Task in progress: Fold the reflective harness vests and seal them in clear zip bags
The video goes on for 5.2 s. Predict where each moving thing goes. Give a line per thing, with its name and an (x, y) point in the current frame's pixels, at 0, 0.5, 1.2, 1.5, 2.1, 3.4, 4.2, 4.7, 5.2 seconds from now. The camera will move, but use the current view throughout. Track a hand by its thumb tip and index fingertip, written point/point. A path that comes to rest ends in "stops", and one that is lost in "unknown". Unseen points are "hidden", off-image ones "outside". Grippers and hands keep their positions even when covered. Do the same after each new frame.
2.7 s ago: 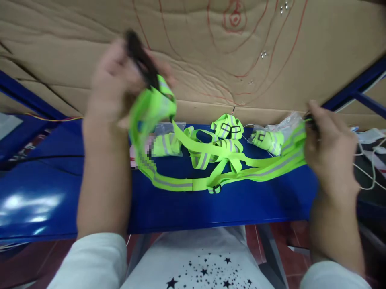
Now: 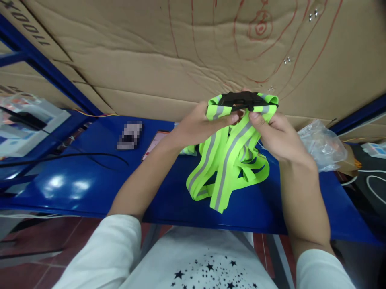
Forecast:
neon reflective harness vest: (230, 149) (227, 153) (238, 155) (225, 149) (233, 149) (240, 141) (233, 139) (227, 141) (230, 139)
left hand: (247, 121)/(242, 114) (246, 131)/(248, 111) (260, 141)/(261, 146) (236, 104)/(251, 117) (252, 133)/(255, 128) (245, 132)/(252, 131) (232, 120)/(244, 124) (229, 114)/(239, 103) (230, 144)/(240, 106)
right hand: (249, 115)/(236, 120) (252, 116)/(250, 89) (252, 121)/(250, 105) (246, 128)/(227, 117) (245, 132)/(246, 112) (243, 128)/(249, 108) (244, 125)/(234, 111) (240, 138)/(226, 124) (232, 151)/(227, 121)

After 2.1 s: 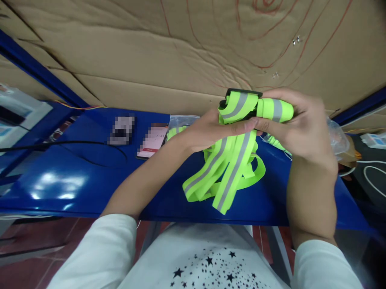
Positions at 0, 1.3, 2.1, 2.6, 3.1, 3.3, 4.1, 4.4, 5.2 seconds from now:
neon reflective harness vest: (236, 143) (244, 135) (236, 132) (230, 134) (232, 132) (235, 131) (234, 121) (219, 118) (215, 91)
left hand: (260, 125)/(261, 120) (251, 124)/(257, 123) (237, 110)/(248, 115) (232, 103)/(243, 91) (232, 137)/(243, 94) unknown
right hand: (249, 124)/(251, 101) (247, 120)/(255, 97) (249, 117)/(239, 100) (244, 132)/(229, 115) (234, 145)/(230, 112) (235, 147)/(228, 113) (247, 114)/(235, 90) (238, 133)/(215, 103) (228, 121)/(222, 116)

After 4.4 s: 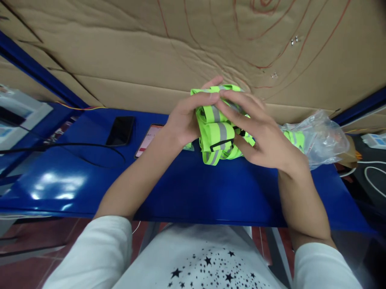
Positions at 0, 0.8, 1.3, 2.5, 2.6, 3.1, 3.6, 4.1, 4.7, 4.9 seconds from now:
neon reflective harness vest: (216, 119) (211, 91) (232, 126) (218, 129) (218, 128) (234, 111) (236, 119) (230, 110) (216, 107) (221, 109)
left hand: (218, 95)/(227, 81) (205, 96)/(197, 57) (233, 141)/(232, 96) (220, 126)/(220, 98) (225, 123)/(224, 98) (240, 140)/(245, 120) (237, 142)/(240, 125) (226, 117)/(233, 112) (224, 106)/(224, 90) (227, 112)/(226, 92)
right hand: (235, 134)/(211, 104) (225, 122)/(220, 116) (244, 130)/(246, 69) (221, 142)/(210, 103) (223, 141)/(213, 100) (234, 129)/(233, 81) (234, 139)/(229, 100) (242, 120)/(226, 93) (223, 128)/(216, 109) (241, 109)/(236, 105)

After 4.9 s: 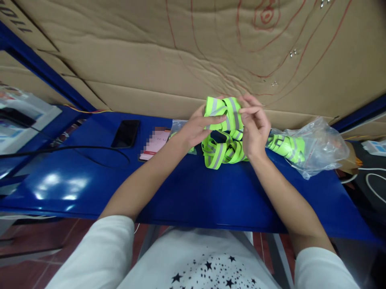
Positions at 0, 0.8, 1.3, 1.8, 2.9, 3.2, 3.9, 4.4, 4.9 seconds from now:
neon reflective harness vest: (224, 115) (229, 110) (207, 138) (196, 145) (202, 155) (210, 165) (203, 154) (202, 144) (214, 151)
clear zip bag: hidden hidden (327, 146) hidden (235, 141) (237, 143) (230, 146) (229, 136) (237, 147)
left hand: (229, 117)/(229, 98) (239, 120)/(222, 96) (220, 146)/(206, 126) (205, 152)/(193, 136) (205, 153)/(205, 142) (215, 167)/(211, 153) (209, 154)/(199, 145) (205, 139)/(204, 131) (213, 144)/(213, 143)
right hand: (243, 115)/(238, 112) (239, 116)/(240, 97) (303, 122)/(295, 128) unknown

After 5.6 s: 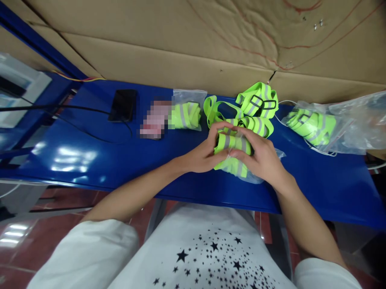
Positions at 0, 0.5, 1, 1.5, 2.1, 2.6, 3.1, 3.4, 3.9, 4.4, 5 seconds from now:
neon reflective harness vest: (233, 151) (238, 168) (238, 148) (232, 151) (236, 174) (235, 159) (223, 159) (221, 162) (220, 167) (222, 173) (227, 183)
clear zip bag: (249, 162) (247, 173) (242, 160) (235, 164) (237, 170) (235, 153) (224, 153) (223, 156) (222, 161) (223, 168) (227, 178)
left hand: (233, 154)/(235, 127) (233, 147)/(237, 128) (243, 167)/(243, 128) (239, 162)/(243, 134) (239, 159)/(242, 150) (232, 132)/(236, 139) (217, 125)/(224, 133) (214, 125)/(220, 132) (217, 129)/(223, 140) (224, 137)/(230, 146) (234, 156)/(239, 152)
right hand: (226, 154)/(230, 129) (222, 162)/(224, 151) (248, 129)/(241, 129) (235, 145)/(233, 125) (232, 145)/(231, 134) (246, 134)/(240, 126) (249, 138)/(248, 139) (248, 140)/(248, 143) (246, 144)/(247, 148) (242, 151)/(243, 152) (236, 160)/(239, 162)

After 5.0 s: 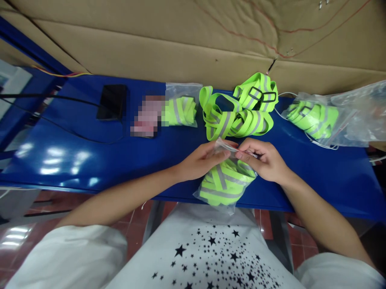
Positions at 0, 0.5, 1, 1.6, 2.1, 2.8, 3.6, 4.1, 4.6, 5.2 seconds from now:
neon reflective harness vest: (226, 181) (224, 185) (229, 200) (232, 190) (242, 157) (301, 108) (288, 114) stops
clear zip bag: (226, 177) (223, 183) (229, 195) (233, 187) (242, 151) (306, 103) (291, 109) stops
neon reflective harness vest: (233, 120) (233, 120) (233, 120) (233, 120) (233, 120) (233, 120) (233, 120) (233, 120) (233, 120) (222, 147)
left hand: (232, 154)/(238, 149) (233, 156)/(231, 156) (230, 155)/(234, 161) (236, 173)/(239, 160) (227, 151)/(232, 133) (231, 192)/(235, 188) (151, 95)/(155, 88) (154, 97)/(161, 94) (185, 129)/(190, 119) (203, 151)/(211, 142)
right hand: (235, 157)/(238, 160) (231, 159)/(234, 158) (232, 161)/(239, 162) (258, 146)/(250, 149) (235, 168)/(232, 148) (290, 112)/(285, 112) (278, 123)/(275, 136) (275, 125)/(277, 136) (280, 123)/(275, 120) (228, 174)/(222, 161)

